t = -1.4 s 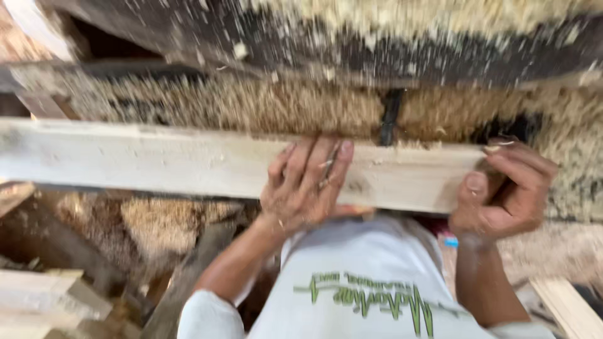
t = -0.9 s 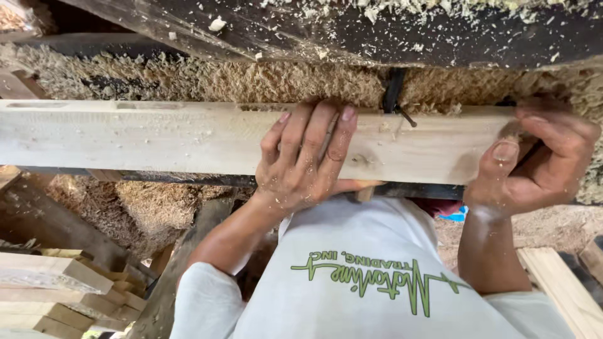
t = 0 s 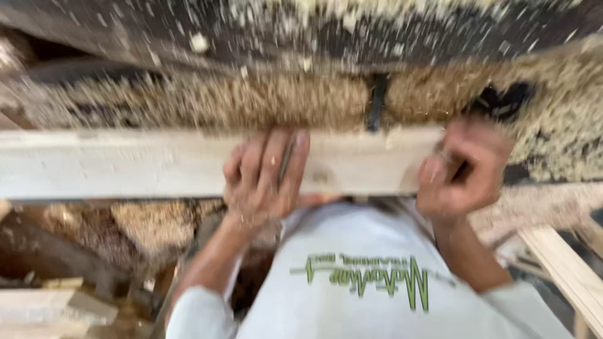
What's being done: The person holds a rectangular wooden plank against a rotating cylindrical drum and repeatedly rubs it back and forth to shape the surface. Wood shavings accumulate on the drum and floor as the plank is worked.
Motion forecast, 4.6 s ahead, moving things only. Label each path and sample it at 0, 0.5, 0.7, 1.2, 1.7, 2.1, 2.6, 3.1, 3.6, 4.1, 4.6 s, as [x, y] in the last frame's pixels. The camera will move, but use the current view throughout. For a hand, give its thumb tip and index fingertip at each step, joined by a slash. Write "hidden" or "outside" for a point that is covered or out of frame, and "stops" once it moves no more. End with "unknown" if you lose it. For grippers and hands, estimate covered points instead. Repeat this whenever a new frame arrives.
long pale wooden plank: [207, 164] [210, 152] [197, 172] [200, 174] [201, 148] [210, 168] [217, 151] [194, 170] [197, 145] [203, 174] [195, 148]
left hand: [339, 192]/[305, 126] [337, 195]/[305, 126] [334, 192]/[299, 120] [330, 191]/[294, 124] [332, 200]/[303, 133] [343, 187]/[306, 120] [341, 173]/[318, 109] [326, 193]/[286, 128] [328, 179]/[292, 107] [337, 193]/[292, 130] [319, 198]/[299, 129]
right hand: [444, 150]/[459, 136] [442, 150]/[456, 137] [441, 142]/[455, 130] [430, 137]/[450, 123] [436, 150]/[459, 130] [454, 146]/[481, 128] [457, 125]/[482, 107] [418, 153]/[436, 138] [434, 124]/[451, 110] [445, 128]/[469, 117] [431, 152]/[445, 144]

